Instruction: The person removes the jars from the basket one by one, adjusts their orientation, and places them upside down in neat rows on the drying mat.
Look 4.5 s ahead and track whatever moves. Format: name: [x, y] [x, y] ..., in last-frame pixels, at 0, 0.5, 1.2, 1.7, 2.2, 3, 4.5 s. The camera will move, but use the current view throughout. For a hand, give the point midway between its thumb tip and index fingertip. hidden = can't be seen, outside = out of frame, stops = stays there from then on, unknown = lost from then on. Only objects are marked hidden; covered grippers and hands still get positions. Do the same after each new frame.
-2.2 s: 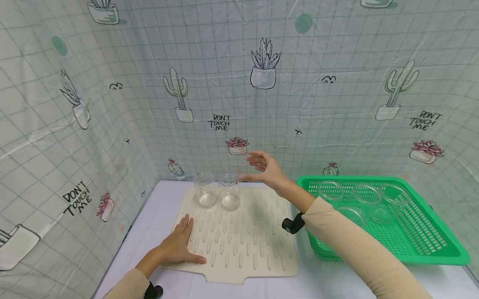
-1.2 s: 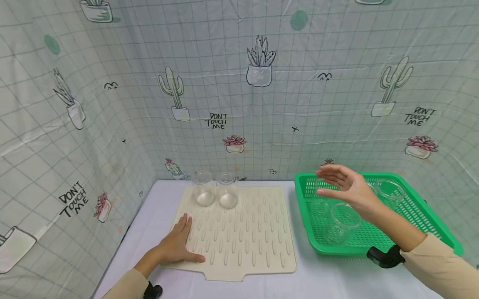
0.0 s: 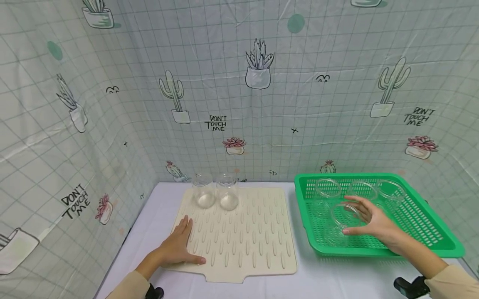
clear plastic jar: [341, 225] [343, 225] [347, 221] [357, 211] [354, 206] [324, 194] [292, 188]
right hand: [344, 211] [340, 218] [344, 211] [353, 202] [348, 197] [317, 192] [286, 189]

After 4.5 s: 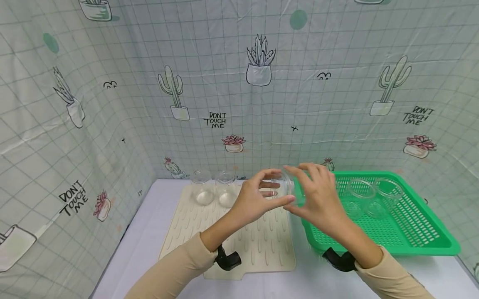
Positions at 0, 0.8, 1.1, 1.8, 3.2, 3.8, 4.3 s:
clear plastic jar: [293, 186] [296, 180] [298, 177] [296, 180] [275, 170] [270, 175] [264, 181]
left hand: [287, 183] [276, 176] [278, 175] [274, 176] [204, 198] [203, 222] unknown
right hand: [287, 187] [320, 167] [316, 170] [309, 169] [288, 158] [279, 162] [267, 168]

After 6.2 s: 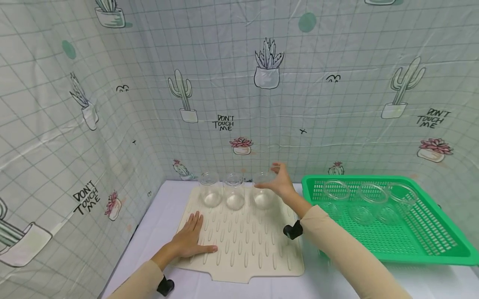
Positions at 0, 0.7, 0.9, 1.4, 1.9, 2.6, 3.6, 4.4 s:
right hand: [267, 172] [300, 156] [314, 154] [359, 151] [394, 158] [406, 177] [394, 194] [394, 194]

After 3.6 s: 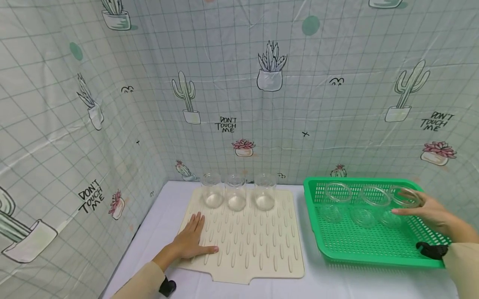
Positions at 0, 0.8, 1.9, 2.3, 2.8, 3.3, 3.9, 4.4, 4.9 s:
clear plastic jar: [399, 207] [400, 206] [419, 188] [407, 177] [371, 175] [345, 181] [310, 194] [293, 200] [295, 201]
right hand: [396, 196] [397, 197] [414, 173] [400, 167] [362, 167] [336, 176] [304, 193] [289, 198] [283, 199]

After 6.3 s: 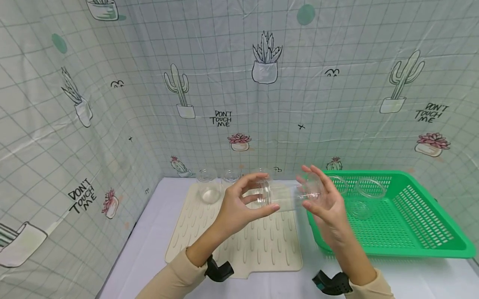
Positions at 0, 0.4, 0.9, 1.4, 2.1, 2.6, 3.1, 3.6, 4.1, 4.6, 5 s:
clear plastic jar: [292, 194] [294, 194] [295, 194] [292, 193] [271, 188] [253, 188] [240, 191] [228, 197] [215, 204] [206, 211] [202, 214]
left hand: [272, 190] [273, 191] [276, 192] [272, 196] [233, 201] [213, 214] [205, 227] [201, 235] stops
right hand: [306, 181] [310, 182] [307, 184] [306, 182] [282, 175] [266, 174] [252, 177] [236, 184] [218, 193] [206, 199] [201, 204]

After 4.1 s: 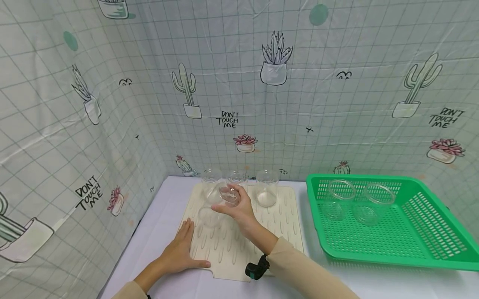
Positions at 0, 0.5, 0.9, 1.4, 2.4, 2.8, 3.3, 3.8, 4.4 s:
clear plastic jar: [220, 205] [211, 212] [207, 214] [203, 215] stops
right hand: [223, 194] [211, 199] [205, 204] [202, 205] [203, 193] [214, 175] [246, 163] [288, 156] [343, 153]

